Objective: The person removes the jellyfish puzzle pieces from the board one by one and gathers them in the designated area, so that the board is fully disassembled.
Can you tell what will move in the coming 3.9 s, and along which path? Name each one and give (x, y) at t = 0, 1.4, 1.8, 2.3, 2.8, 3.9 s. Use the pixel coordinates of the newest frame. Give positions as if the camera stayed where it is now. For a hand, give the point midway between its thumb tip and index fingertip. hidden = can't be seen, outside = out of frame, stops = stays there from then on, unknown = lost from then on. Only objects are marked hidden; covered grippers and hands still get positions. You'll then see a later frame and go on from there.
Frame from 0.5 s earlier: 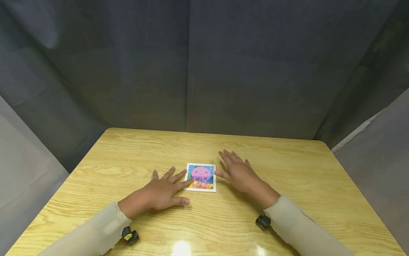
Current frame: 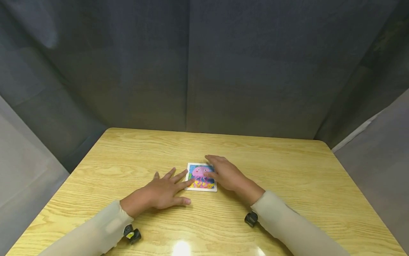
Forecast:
right hand: (211, 164) (201, 168) (201, 167) (201, 168) (201, 167) (204, 166)

